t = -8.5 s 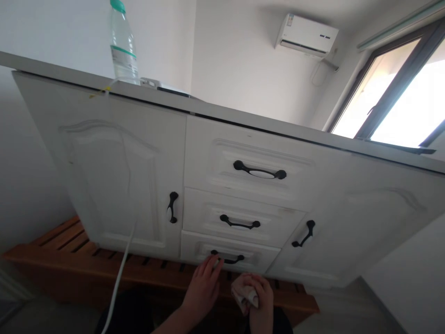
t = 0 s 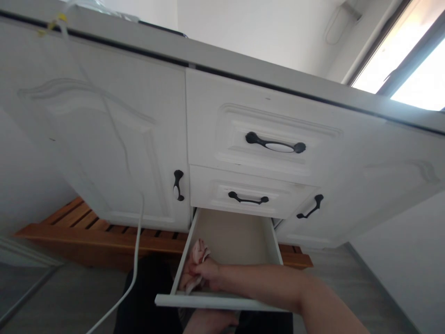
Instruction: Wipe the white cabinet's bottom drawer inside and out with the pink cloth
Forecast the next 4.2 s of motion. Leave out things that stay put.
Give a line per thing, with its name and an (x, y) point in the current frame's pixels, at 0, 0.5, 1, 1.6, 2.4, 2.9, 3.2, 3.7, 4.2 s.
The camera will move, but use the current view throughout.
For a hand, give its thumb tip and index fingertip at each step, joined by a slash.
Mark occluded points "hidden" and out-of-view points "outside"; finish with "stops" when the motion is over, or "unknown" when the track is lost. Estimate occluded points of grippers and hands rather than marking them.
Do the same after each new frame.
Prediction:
pink cloth: hidden (162, 281) (232, 283) (291, 289) (265, 237) (190, 231) (189, 221) (283, 233) (201, 219)
white drawer with black handle: (229, 274) (228, 271) (229, 273) (227, 272) (230, 239) (236, 226) stops
left hand: (231, 327)/(238, 319) outside outside (232, 323)/(240, 326) (153, 278)/(150, 265) (151, 277)/(146, 264) (156, 274)/(149, 261) stops

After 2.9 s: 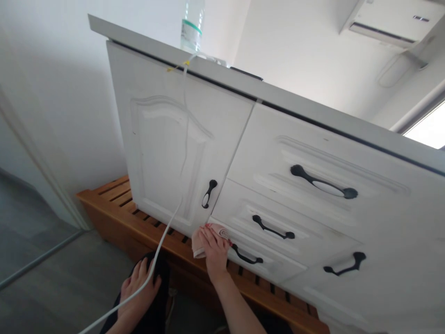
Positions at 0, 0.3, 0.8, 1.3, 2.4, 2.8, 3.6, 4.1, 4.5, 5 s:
pink cloth: (204, 240) (206, 230) (301, 281) (219, 232) (282, 278) (240, 255) (202, 247) (210, 256) (259, 282) (275, 272)
left hand: (154, 273)/(153, 258) (159, 273)/(156, 256) (159, 273)/(158, 256) (158, 271)/(155, 257) (159, 273)/(157, 257) (160, 270)/(157, 257) (159, 269)/(155, 257) (160, 270)/(156, 256) (163, 268)/(157, 257) (164, 268)/(157, 258)
right hand: (203, 239)/(198, 229) (201, 231)/(198, 223) (302, 286)/(304, 272) (222, 235)/(219, 225) (286, 285)/(276, 267) (247, 261)/(242, 247) (202, 243)/(201, 241) (211, 257)/(209, 256) (259, 276)/(257, 276) (276, 271)/(274, 264)

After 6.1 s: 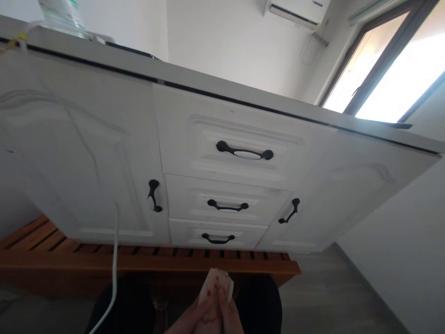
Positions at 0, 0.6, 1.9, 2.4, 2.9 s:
pink cloth: (216, 287) (212, 282) (202, 278) (218, 269) (213, 282)
left hand: (210, 298)/(220, 287) (210, 299)/(202, 271) (202, 281)/(200, 274) (206, 298)/(209, 271) (211, 302)/(206, 268)
right hand: (224, 289)/(212, 284) (212, 289)/(218, 269) (201, 302)/(202, 275) (214, 284)/(217, 262) (217, 280)/(218, 266)

